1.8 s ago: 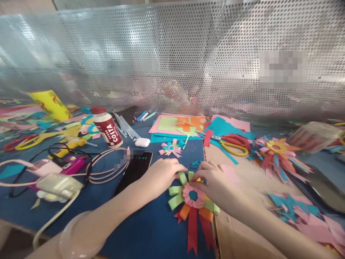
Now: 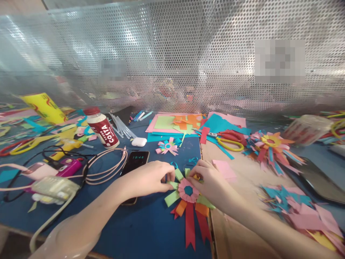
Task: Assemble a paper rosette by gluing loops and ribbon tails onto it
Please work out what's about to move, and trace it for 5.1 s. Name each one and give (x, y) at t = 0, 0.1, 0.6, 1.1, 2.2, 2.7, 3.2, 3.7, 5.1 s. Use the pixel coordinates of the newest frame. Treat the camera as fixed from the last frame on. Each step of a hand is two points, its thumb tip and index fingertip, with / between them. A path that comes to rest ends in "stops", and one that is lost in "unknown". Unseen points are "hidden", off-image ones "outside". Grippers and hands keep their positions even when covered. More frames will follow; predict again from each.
left hand: (172, 187)/(172, 185) (174, 187)/(172, 185) (171, 181)/(169, 177) (165, 207)/(160, 200) (168, 204)/(161, 200) (169, 234)/(175, 232) (171, 224)/(175, 219) (171, 226)/(175, 217) (165, 206)/(165, 198)
right hand: (192, 177)/(190, 182) (191, 177)/(190, 182) (194, 173)/(194, 176) (218, 210)/(215, 200) (220, 214)/(217, 211) unknown

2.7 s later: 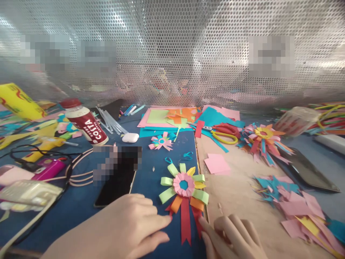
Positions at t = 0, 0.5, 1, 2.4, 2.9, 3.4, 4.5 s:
left hand: (164, 235)/(169, 231) (166, 224)/(170, 218) (165, 227)/(170, 215) (159, 204)/(159, 196) (160, 203)/(158, 200) (169, 210)/(166, 198) (174, 206)/(171, 208)

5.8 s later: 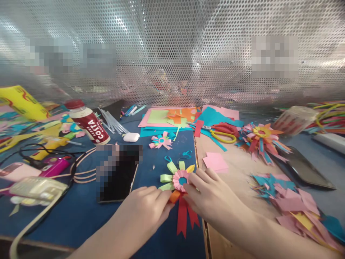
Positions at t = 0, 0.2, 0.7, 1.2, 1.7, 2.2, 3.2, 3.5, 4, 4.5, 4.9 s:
paper rosette with green loops and red tails: (183, 182) (183, 182) (182, 183) (182, 182) (183, 182) (187, 186) (187, 195) (187, 195) (186, 194) (186, 192) (186, 190)
left hand: (172, 199)/(172, 199) (171, 200)/(171, 199) (172, 201)/(170, 200) (174, 199)/(173, 198) (176, 198)/(176, 196) (179, 206)/(179, 195) (167, 190)/(143, 162) (175, 197)/(173, 169) (181, 212)/(187, 181) (181, 214)/(185, 192) (181, 211)/(184, 192)
right hand: (188, 190)/(191, 193) (186, 187)/(189, 193) (186, 188)/(188, 194) (187, 186)/(189, 194) (185, 189)/(188, 193) (208, 197)/(205, 203) (236, 223)/(227, 220) (236, 223)/(227, 224) (235, 224)/(227, 226) (202, 209)/(196, 200) (196, 202)/(193, 202)

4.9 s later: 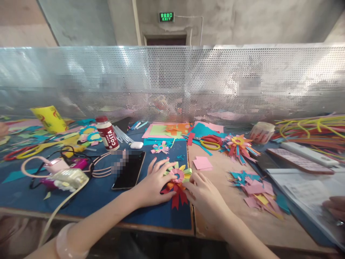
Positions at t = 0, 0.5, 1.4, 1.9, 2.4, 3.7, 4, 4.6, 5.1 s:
left hand: (174, 192)/(177, 181) (173, 192)/(178, 177) (164, 163)/(170, 161) (164, 164)/(172, 163) (164, 163)/(172, 162) (169, 160)/(171, 162) (170, 161)/(171, 163) (170, 162)/(172, 164) (171, 164)/(171, 164)
right hand: (186, 188)/(184, 189) (190, 184)/(184, 183) (181, 161)/(177, 162) (181, 162)/(171, 162) (182, 163)/(174, 162) (177, 181)/(179, 181) stops

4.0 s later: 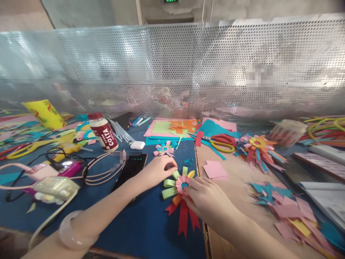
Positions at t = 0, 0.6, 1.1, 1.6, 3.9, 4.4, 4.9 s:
yellow hot glue gun: (67, 150) (67, 150) (67, 150) (67, 150) (67, 150) (93, 139) (167, 105)
right hand: (185, 194)/(188, 197) (186, 193)/(188, 197) (186, 191)/(188, 196) (186, 190)/(188, 196) (214, 168)/(216, 179) (223, 161)/(231, 178) (207, 175)/(188, 167)

